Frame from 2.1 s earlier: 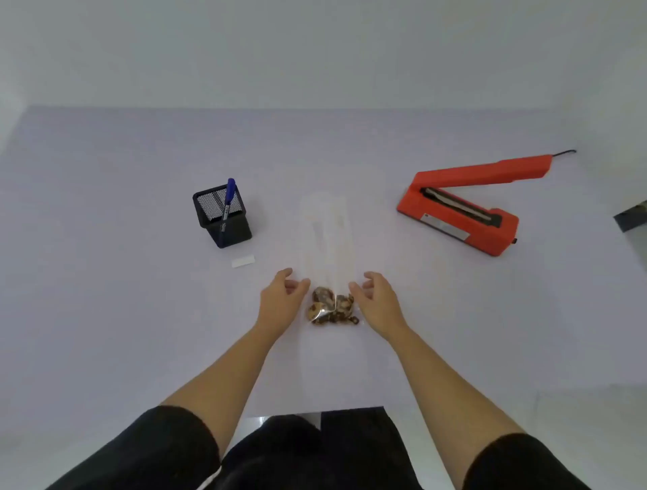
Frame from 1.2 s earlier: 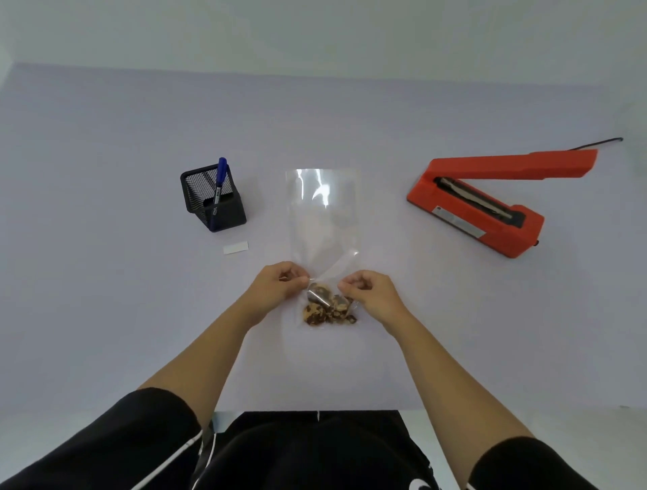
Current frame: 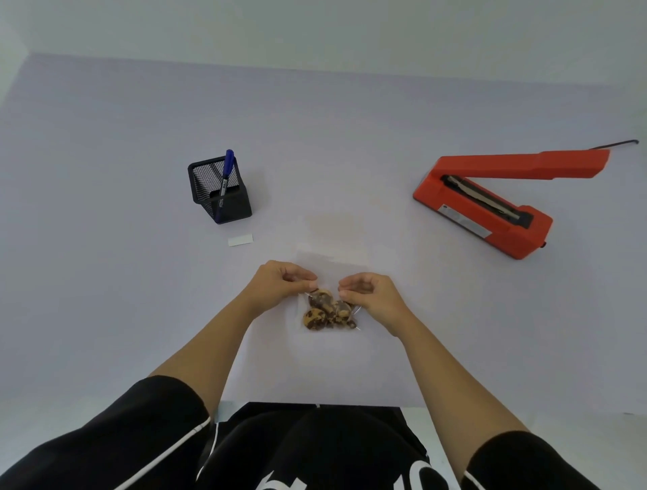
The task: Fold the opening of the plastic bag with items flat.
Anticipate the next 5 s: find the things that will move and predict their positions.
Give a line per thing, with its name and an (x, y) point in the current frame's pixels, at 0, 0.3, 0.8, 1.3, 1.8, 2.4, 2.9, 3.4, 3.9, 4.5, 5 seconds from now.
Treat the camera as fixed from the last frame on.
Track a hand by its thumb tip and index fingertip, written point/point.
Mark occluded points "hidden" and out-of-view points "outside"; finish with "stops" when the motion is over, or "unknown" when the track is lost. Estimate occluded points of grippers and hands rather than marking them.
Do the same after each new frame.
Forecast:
left hand: (316, 286)/(318, 277) (315, 289)/(317, 280) (318, 284)/(315, 284) (312, 284)/(307, 263) (321, 276)/(317, 279) (316, 277)/(321, 277) (317, 273)/(320, 274) (321, 275)/(326, 250) (323, 278)/(329, 221) (320, 243)/(328, 216) (318, 244)/(323, 213)
right hand: (340, 295)/(342, 285) (335, 296)/(341, 286) (339, 286)/(339, 282) (337, 285)/(366, 250) (348, 275)/(344, 276) (340, 284)/(341, 281) (340, 279)/(339, 281) (340, 279)/(342, 251) (340, 281)/(346, 226) (348, 254)/(346, 214) (352, 249)/(347, 213)

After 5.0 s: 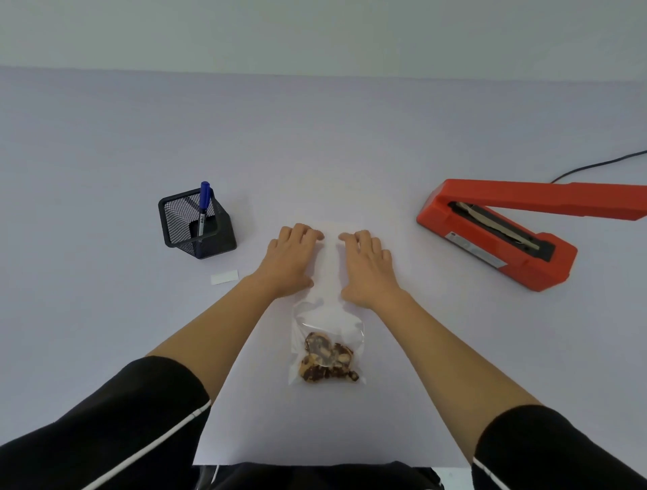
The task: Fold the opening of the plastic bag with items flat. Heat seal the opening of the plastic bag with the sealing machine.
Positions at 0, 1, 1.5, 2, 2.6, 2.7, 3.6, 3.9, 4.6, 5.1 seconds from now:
clear plastic bag with brown items: (329, 305) (328, 307) (328, 306) (330, 304) (328, 306) (329, 306) (328, 306) (328, 307) (350, 336) (439, 335)
left hand: (311, 279)/(316, 243) (316, 324)/(312, 309) (317, 321)/(323, 310) (326, 321)/(326, 276) (313, 284)/(323, 255) (315, 287)/(322, 248) (312, 288)/(293, 258) (307, 287)/(294, 258) (331, 312)/(333, 317) (431, 288)/(426, 302)
right hand: (349, 284)/(343, 243) (331, 321)/(340, 290) (332, 323)/(332, 311) (328, 320)/(335, 277) (343, 289)/(337, 257) (342, 290)/(339, 250) (348, 294)/(359, 251) (349, 293)/(346, 258) (391, 332)/(391, 311) (499, 322)/(504, 311)

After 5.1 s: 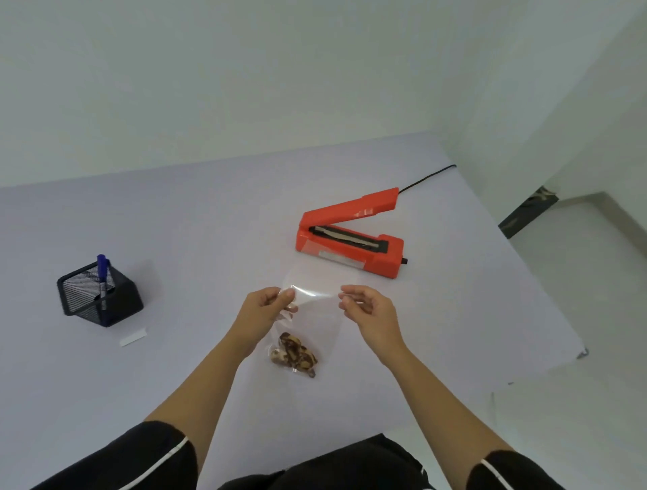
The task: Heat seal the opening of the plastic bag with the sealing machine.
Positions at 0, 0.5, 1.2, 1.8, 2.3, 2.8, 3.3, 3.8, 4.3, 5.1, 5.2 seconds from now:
clear plastic bag with brown items: (306, 323) (338, 302) (339, 295) stops
red heat sealer: (350, 236) (350, 236) (350, 236) (350, 236) (349, 239) (344, 242) (344, 243) stops
left hand: (293, 290)/(296, 303) (318, 273)/(324, 285) (317, 266)/(323, 279) stops
right hand: (344, 300)/(341, 290) (369, 282)/(369, 270) (369, 274)/(371, 271) (404, 183)/(390, 163) (398, 218)/(376, 208) (387, 226)/(381, 213) (388, 229)/(382, 218) (384, 237)/(383, 222) stops

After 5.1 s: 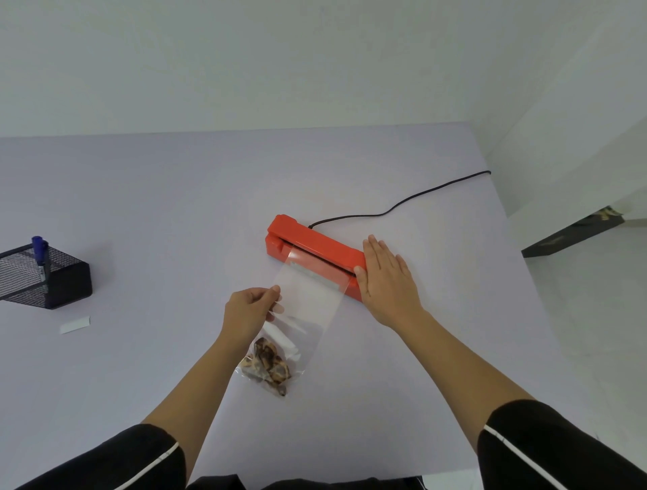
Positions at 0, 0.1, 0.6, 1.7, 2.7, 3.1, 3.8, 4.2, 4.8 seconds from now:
clear plastic bag with brown items: (294, 322) (295, 322) (294, 322) (293, 324) (303, 313) (311, 313) stops
left hand: (275, 286)/(281, 300) (275, 286)/(281, 300) (275, 286)/(281, 299) (274, 287)/(280, 302) (301, 244)/(297, 255) (296, 243)/(301, 252) (294, 242)/(296, 246) (295, 241)/(294, 243) (297, 251)/(296, 244)
right hand: (360, 265)/(369, 239) (361, 265)/(369, 239) (361, 265)/(368, 239) (278, 179)/(278, 141) (353, 303)/(369, 244) (354, 297)/(370, 242) stops

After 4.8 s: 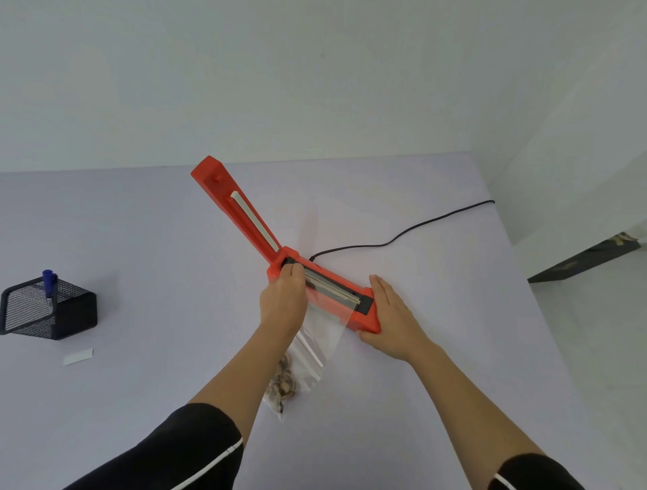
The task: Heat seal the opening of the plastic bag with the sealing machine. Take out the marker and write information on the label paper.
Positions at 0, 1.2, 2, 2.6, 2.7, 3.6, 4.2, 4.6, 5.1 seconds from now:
clear plastic bag with brown items: (308, 343) (306, 344) (303, 348) (312, 356) (313, 350) (172, 403) (178, 387) (154, 399) (154, 399)
red heat sealer: (315, 282) (316, 282) (314, 281) (314, 281) (315, 279) (331, 280) stops
blue marker: (50, 296) (50, 296) (50, 296) (50, 296) (50, 296) (50, 296) (50, 296) (50, 296) (39, 305)
left hand: (299, 283)/(298, 276) (301, 271)/(298, 280) (314, 294)/(312, 294) (315, 300)/(313, 299) (309, 300)/(308, 297) (145, 314)/(151, 323) (179, 313)/(164, 301) outside outside
right hand: (353, 328)/(372, 273) (355, 330)/(372, 274) (355, 330)/(371, 275) (355, 331)/(371, 275) (355, 331)/(372, 275) (203, 425)/(202, 438) (200, 407)/(225, 384) (108, 304)/(116, 293) (33, 280)/(32, 275)

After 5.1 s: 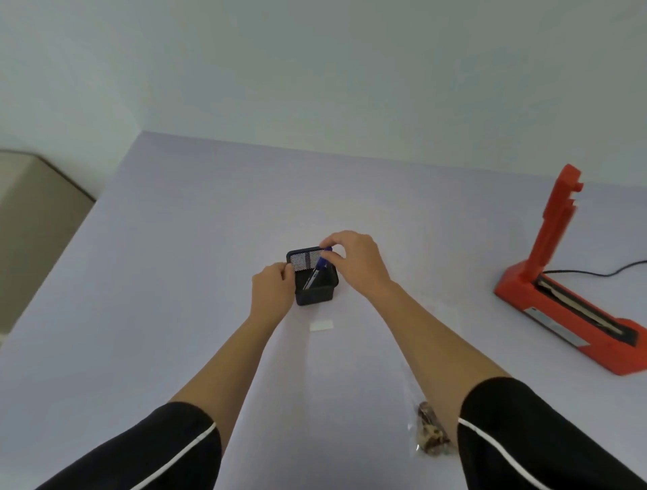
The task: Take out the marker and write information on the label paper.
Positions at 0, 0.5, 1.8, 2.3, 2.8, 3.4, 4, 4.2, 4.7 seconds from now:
blue marker: (315, 274) (354, 227) (416, 322) (383, 327) (358, 328) (355, 331) (350, 334) (347, 333) (346, 330)
small blue marker cap: hidden (322, 258) (259, 320) (263, 325) stops
left hand: (282, 264)/(287, 283) (326, 262)/(327, 257) (260, 323)/(260, 324) (295, 349)/(293, 342) (313, 339)/(309, 325) (312, 333)/(309, 330) stops
right hand: (326, 251)/(322, 245) (389, 192)/(389, 177) (384, 294)/(384, 316) (343, 303)/(351, 323) (331, 304)/(332, 324) (328, 305)/(331, 327) (330, 314)/(333, 335) (327, 315)/(332, 334) (328, 313)/(332, 329)

